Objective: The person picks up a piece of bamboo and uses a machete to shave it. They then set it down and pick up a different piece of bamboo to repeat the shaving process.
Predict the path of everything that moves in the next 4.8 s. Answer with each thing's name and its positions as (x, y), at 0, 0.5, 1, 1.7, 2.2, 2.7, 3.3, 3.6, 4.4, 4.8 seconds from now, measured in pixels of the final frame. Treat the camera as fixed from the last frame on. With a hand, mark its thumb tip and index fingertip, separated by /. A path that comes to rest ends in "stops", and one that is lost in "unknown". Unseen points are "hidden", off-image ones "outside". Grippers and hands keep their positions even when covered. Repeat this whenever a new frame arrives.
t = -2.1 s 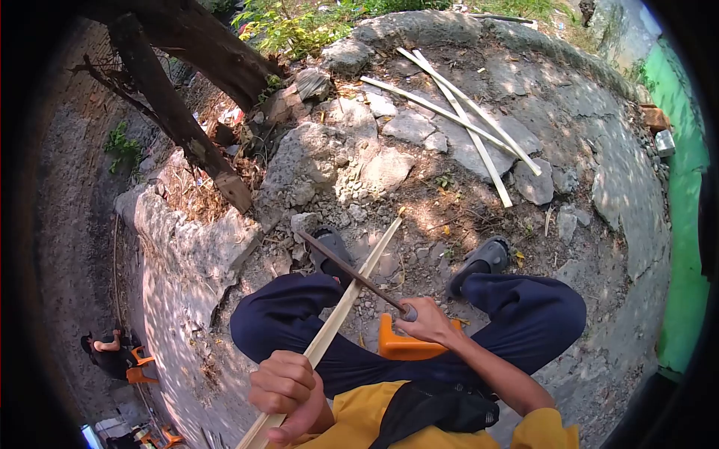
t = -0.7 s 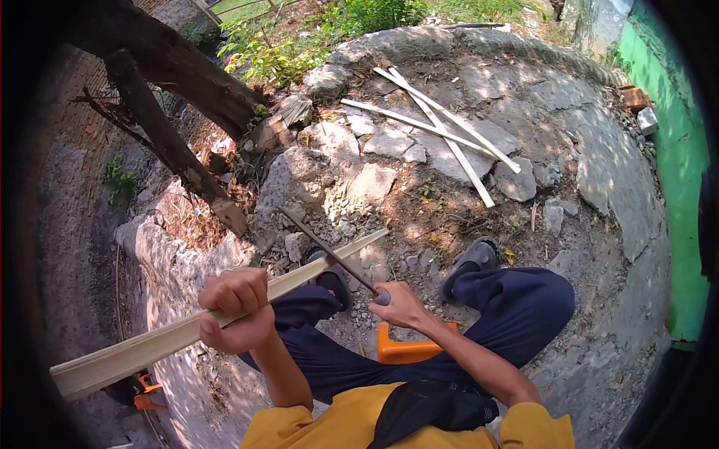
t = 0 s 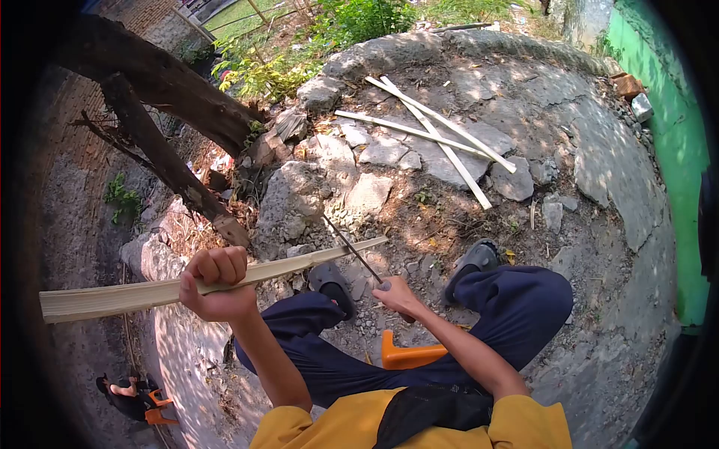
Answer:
pale bamboo strip: (258, 273) (239, 275) (249, 280) (254, 284) (260, 290) (271, 296) (275, 294) (268, 293) (263, 292) (261, 292)
machete: (359, 257) (315, 264) (300, 275) (303, 271) (300, 272) (320, 266) (328, 263) stops
left hand: (178, 275)/(210, 283) (158, 267)/(198, 279) (164, 328)/(208, 287) (171, 329)/(217, 292) (178, 340)/(224, 299) (190, 354)/(236, 309) (189, 355)/(236, 310) (182, 347)/(227, 306) unknown
right hand: (374, 290)/(377, 289) (340, 314)/(341, 306) (342, 327)/(339, 315) (349, 324)/(351, 317) (348, 321)/(351, 316) (358, 316)/(360, 310) (362, 315)/(365, 310) (358, 315)/(361, 310) stops

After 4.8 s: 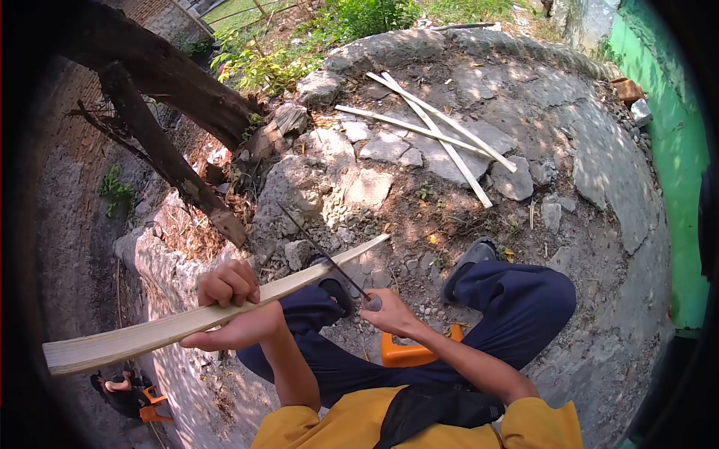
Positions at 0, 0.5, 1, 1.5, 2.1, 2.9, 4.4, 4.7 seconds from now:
pale bamboo strip: (270, 292) (271, 292) (265, 289) (271, 292) (265, 288) (258, 287) hidden (239, 280)
machete: (330, 260) (334, 259) (333, 261) (327, 262) (346, 256) (351, 252) (334, 246) (323, 255)
left hand: (178, 344)/(225, 301) (182, 347)/(231, 302) (175, 340)/(224, 297) (183, 348)/(230, 303) (174, 338)/(224, 296) (169, 332)/(215, 294) unknown
right hand: (362, 310)/(362, 304) (365, 307)/(363, 297) (366, 309)/(365, 296) (365, 313)/(364, 302) (374, 301)/(378, 295) (372, 294)/(374, 287) (359, 289)/(361, 281) (350, 293)/(353, 286)

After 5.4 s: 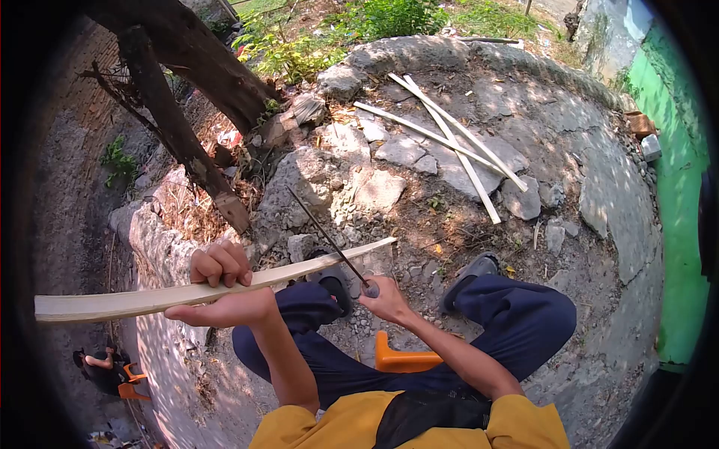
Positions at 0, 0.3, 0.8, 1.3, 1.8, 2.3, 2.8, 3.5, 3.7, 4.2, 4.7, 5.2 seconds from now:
pale bamboo strip: (263, 278) (261, 278) (258, 277) (256, 275) (246, 273) (251, 277) (251, 275) (246, 272) (246, 276) (201, 265) (203, 265) (215, 282)
machete: (336, 248) (364, 246) (372, 247) (358, 250) (336, 248) (388, 252) (366, 244) (376, 242) (379, 239) (396, 220) (355, 238) (342, 243)
left hand: (162, 315)/(215, 280) (159, 311)/(211, 278) (159, 310)/(210, 277) (157, 309)/(208, 277) (150, 302)/(198, 275) (157, 311)/(206, 279) (156, 311)/(205, 280) (157, 313)/(206, 281) (166, 321)/(207, 270) (208, 255)/(209, 227) (210, 277)/(257, 260) (200, 294)/(249, 279)
right hand: (363, 293)/(367, 287) (378, 286)/(380, 284) (384, 284)/(388, 281) (373, 284)/(375, 279) (363, 288)/(366, 283) (394, 278)/(399, 281) (381, 279)/(385, 277) (388, 268)/(392, 268) (390, 269)/(395, 272) (408, 263)/(419, 251) (378, 298)/(377, 275) (366, 308)/(358, 291)

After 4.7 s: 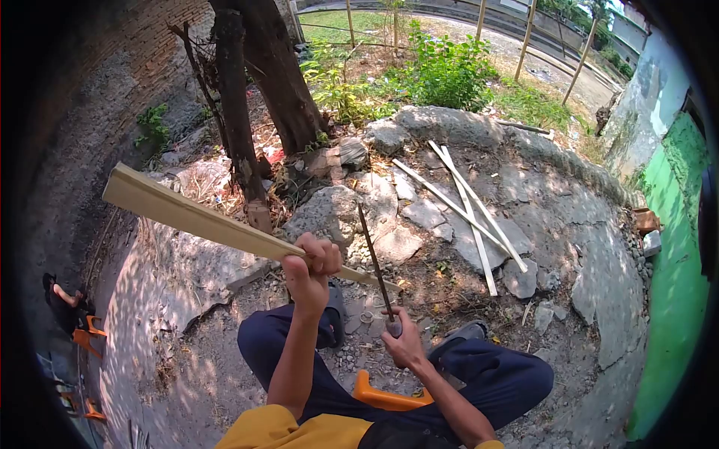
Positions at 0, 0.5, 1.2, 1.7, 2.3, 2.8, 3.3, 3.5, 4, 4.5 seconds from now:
pale bamboo strip: (275, 249) (279, 267) (281, 270) (291, 253) (294, 283) (300, 288) stops
machete: (379, 275) (368, 275) (376, 280) (363, 282) (352, 284) (363, 284) (354, 282) stops
left hand: (287, 259)/(319, 261) (268, 271)/(304, 275) (318, 273)/(307, 278) (325, 247)/(309, 254) (317, 261)/(320, 282) (324, 267)/(327, 286) (330, 271)/(326, 287) (336, 275)/(330, 291) stops
right hand: (385, 330)/(388, 310) (374, 335)/(370, 319) (381, 335)/(378, 321) (376, 338)/(378, 322) (369, 350)/(371, 342) (375, 341)/(377, 338) (371, 339)/(373, 333) (371, 337)/(372, 330) (371, 332)/(371, 325) (370, 331)/(372, 327)

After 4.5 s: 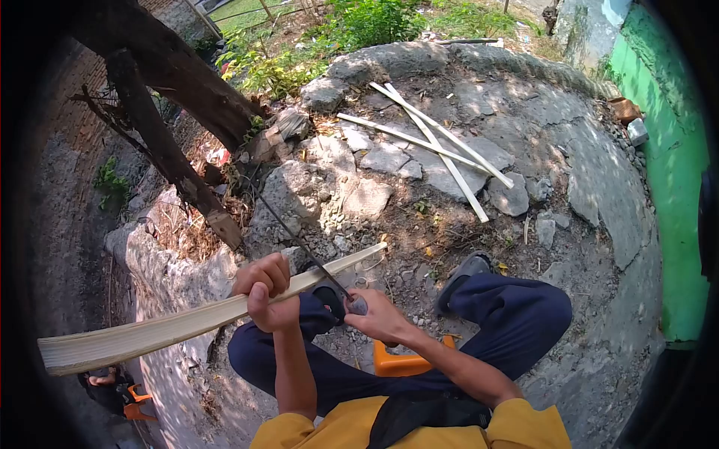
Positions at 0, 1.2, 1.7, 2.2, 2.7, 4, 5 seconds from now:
pale bamboo strip: (238, 306) (228, 298) (225, 297) (229, 297) (226, 299) (221, 296) (203, 291)
machete: (315, 259) (333, 258) (337, 258) (339, 256) (339, 255) (339, 256) (332, 255)
left hand: (260, 281)/(269, 293) (240, 267)/(255, 283) (236, 265)/(251, 282) (245, 267)/(257, 285) (243, 269)/(254, 286) (235, 262)/(248, 281) (213, 261)/(230, 278)
right hand: (348, 311)/(351, 305) (360, 305)/(363, 300) (360, 302)/(363, 299) (365, 306)/(368, 304) (364, 303)/(368, 301) (357, 299)/(359, 297) (358, 297)/(362, 292)

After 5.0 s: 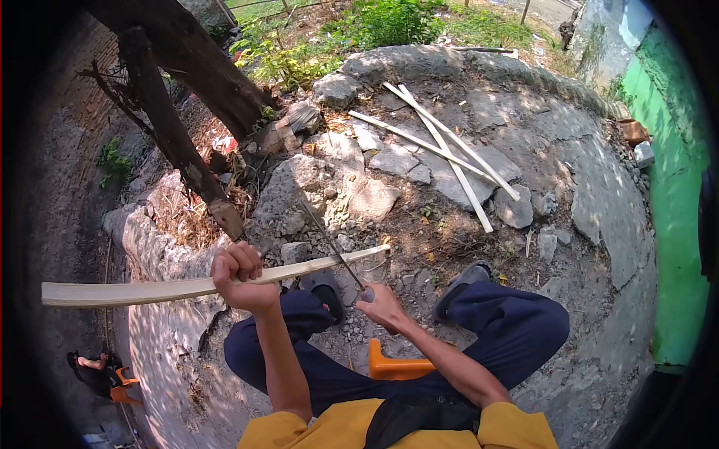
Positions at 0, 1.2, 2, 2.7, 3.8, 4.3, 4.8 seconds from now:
pale bamboo strip: (207, 286) (213, 288) (209, 283) (205, 274) (204, 271) stops
machete: (338, 255) (335, 256) (357, 253) (362, 248) (375, 248) (374, 249) (375, 253)
left hand: (220, 256)/(236, 274) (226, 256)/(242, 275) (218, 251)/(234, 270) (215, 242)/(230, 261) stops
right hand: (361, 299)/(365, 295) (357, 299)/(359, 292) (367, 290)/(370, 287) (372, 284)/(375, 282) (383, 281)/(386, 284) (381, 287)/(384, 288) (383, 291)/(387, 291)

